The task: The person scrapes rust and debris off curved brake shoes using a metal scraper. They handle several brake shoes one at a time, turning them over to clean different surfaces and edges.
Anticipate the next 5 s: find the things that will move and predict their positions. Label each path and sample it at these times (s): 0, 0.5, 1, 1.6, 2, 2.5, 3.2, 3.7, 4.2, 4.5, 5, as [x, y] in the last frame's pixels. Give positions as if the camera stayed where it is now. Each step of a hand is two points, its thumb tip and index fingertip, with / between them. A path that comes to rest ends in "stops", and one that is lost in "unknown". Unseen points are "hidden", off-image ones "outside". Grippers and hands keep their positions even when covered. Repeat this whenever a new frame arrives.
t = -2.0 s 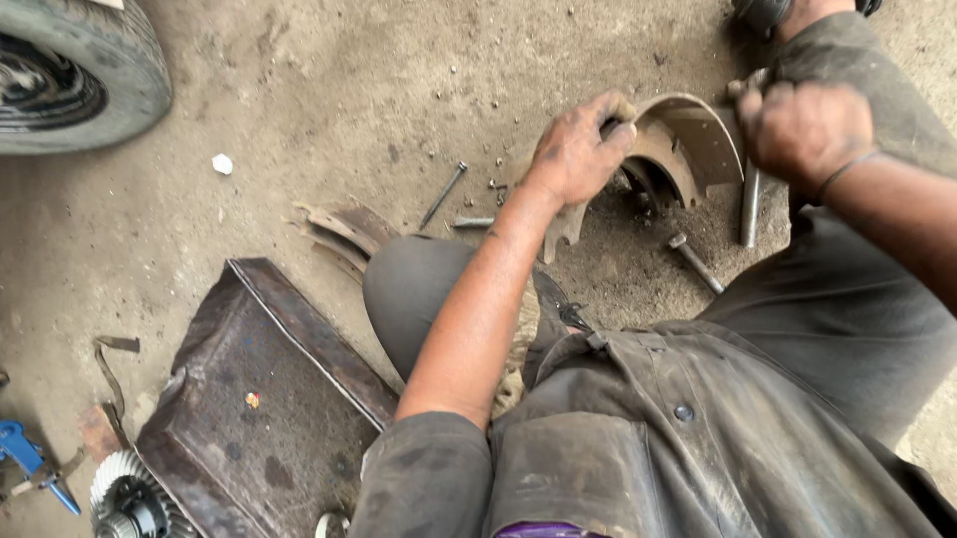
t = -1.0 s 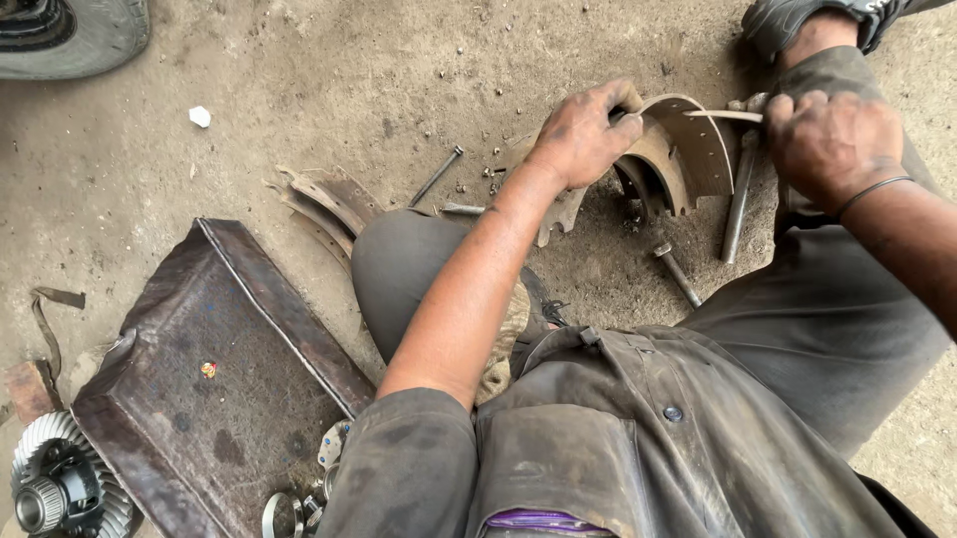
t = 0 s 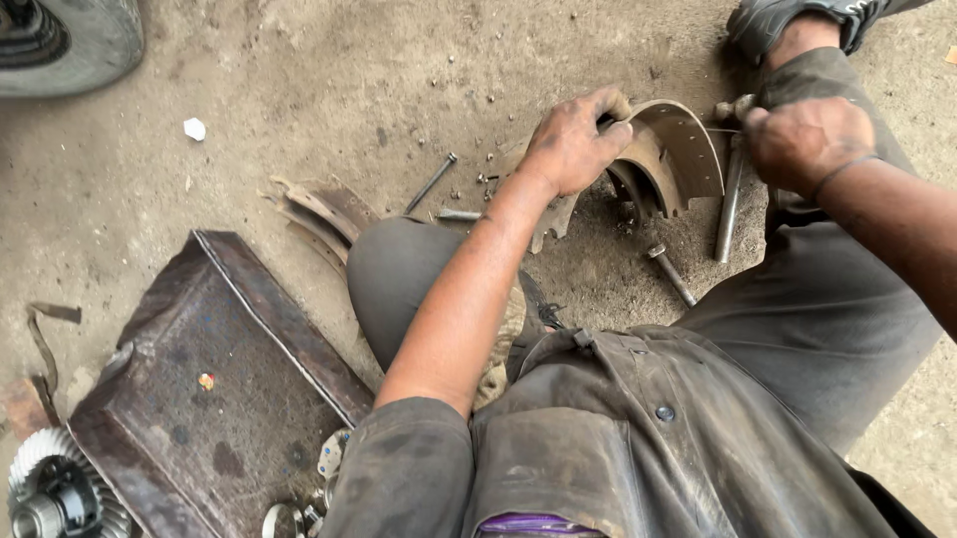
rusty curved brake shoe: [640, 146] [639, 144] [636, 139] [632, 140] [631, 141] [631, 141] [632, 141] [628, 144] [623, 139] [632, 135] [625, 131]
flat metal scraper: [731, 130] [755, 153] [749, 143] [730, 145] [731, 181] [721, 137] [739, 174] [742, 151] [732, 189] [689, 186] [502, 312]
dirty beige rag: [504, 344] [504, 344] [504, 344] [504, 344] [504, 344] [504, 344] [504, 344] [504, 344] [504, 344] [504, 344] [495, 378]
left hand: [627, 130]/[624, 130] [620, 145]/[616, 132] [619, 141]/[616, 129] [615, 145]/[609, 132] [613, 145]/[608, 134] [610, 148]/[607, 134] [617, 149]/[608, 136] [605, 150]/[599, 140] [602, 149]/[602, 132] [601, 125]/[598, 124] [563, 114]/[578, 110]
right hand: [777, 128]/[782, 144] [785, 142]/[805, 171] [774, 137]/[791, 162] [764, 149]/[782, 177] [763, 161]/[780, 178] [749, 139]/[772, 183] [770, 173]/[774, 181] [774, 170]/[780, 185] [761, 179]/[764, 188] [713, 219]/[722, 222] [531, 393]/[500, 352]

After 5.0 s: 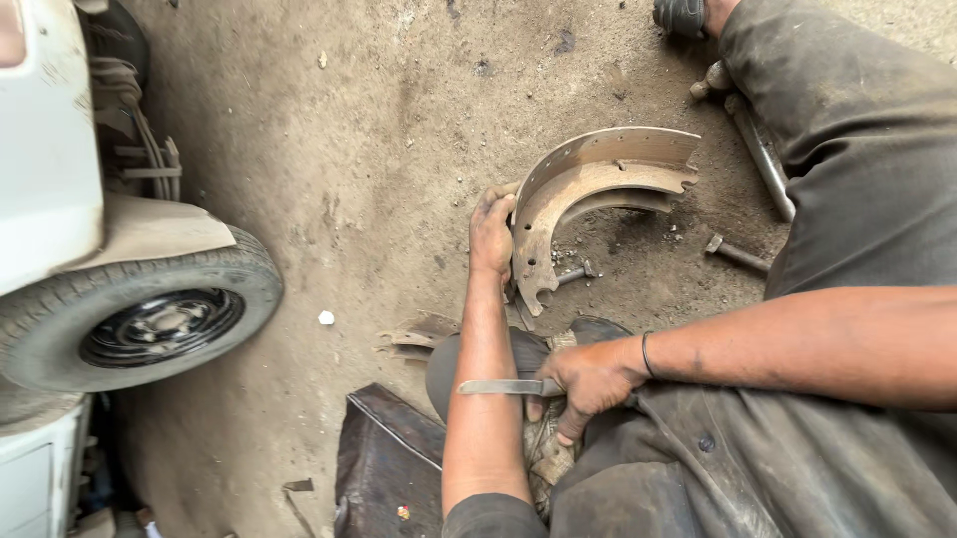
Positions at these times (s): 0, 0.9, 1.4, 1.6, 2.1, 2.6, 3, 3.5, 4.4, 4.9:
rusty curved brake shoe: [565, 182] [566, 176] [576, 186] [581, 179] [587, 171] [584, 170] [584, 175] [576, 179] [562, 204] [562, 230]
flat metal scraper: [516, 387] hidden hidden [650, 104] [733, 126] [693, 137] [666, 147] hidden hidden hidden
dirty beige rag: [552, 441] [553, 273] [633, 256] [656, 168] [701, 207] [707, 189] [693, 205] [687, 167] [732, 154] [811, 203]
left hand: [507, 201]/[519, 190] [499, 213]/[508, 203] [553, 208]/[560, 204] [570, 194]/[571, 189] [575, 201]/[569, 193] [583, 198]/[573, 189] [583, 206]/[576, 193] [563, 196]/[562, 192] [518, 176]/[529, 197] [477, 204]/[487, 216]
right hand: [563, 450]/[532, 420] [538, 239]/[534, 222] [602, 165]/[609, 163] [614, 163]/[623, 162] [685, 171]/[700, 166] [692, 185]/[710, 182] [679, 186]/[682, 171] [696, 120]/[679, 116] [721, 92]/[716, 123] [696, 214]/[722, 229]

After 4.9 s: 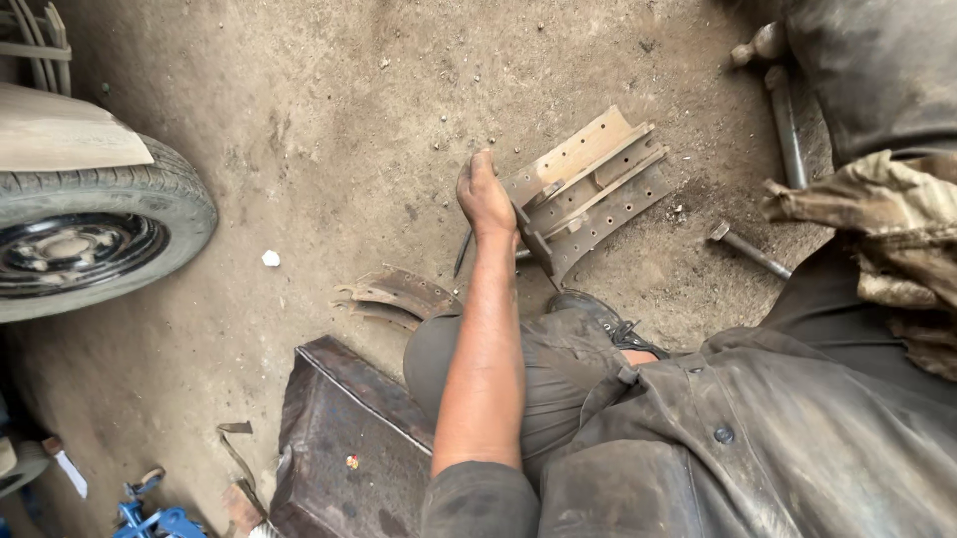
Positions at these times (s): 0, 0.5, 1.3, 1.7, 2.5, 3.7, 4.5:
rusty curved brake shoe: [576, 197] [568, 205] [570, 214] [557, 183] [605, 163] [608, 161] [599, 163]
flat metal scraper: hidden [580, 252] [613, 226] [618, 213] [628, 220] [656, 195] [691, 173]
left hand: [481, 154]/[492, 170] [464, 179]/[472, 191] [473, 182]/[481, 193] [519, 174]/[517, 195] [612, 194]/[590, 207] [615, 204]/[595, 210] [624, 206]/[602, 216]
right hand: [756, 215]/[775, 233] [597, 282]/[600, 292] [623, 252]/[632, 259] [639, 239]/[647, 234] [663, 222]/[662, 222] [682, 210]/[698, 223] [689, 215]/[706, 211]

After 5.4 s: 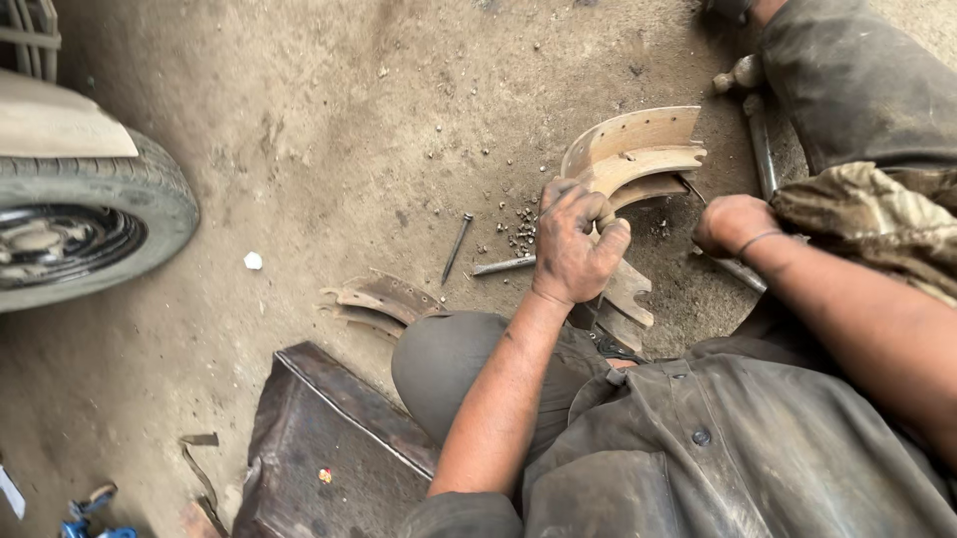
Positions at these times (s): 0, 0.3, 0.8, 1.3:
flat metal scraper: [697, 196] [680, 201] [627, 223] [625, 224]
left hand: [620, 221]/[599, 233] [619, 222]/[596, 234] [618, 224]/[589, 241] [616, 232]/[583, 251]
right hand: [690, 233]/[714, 234] [670, 221]/[684, 242] [647, 233]/[648, 252] [631, 240]/[649, 266]

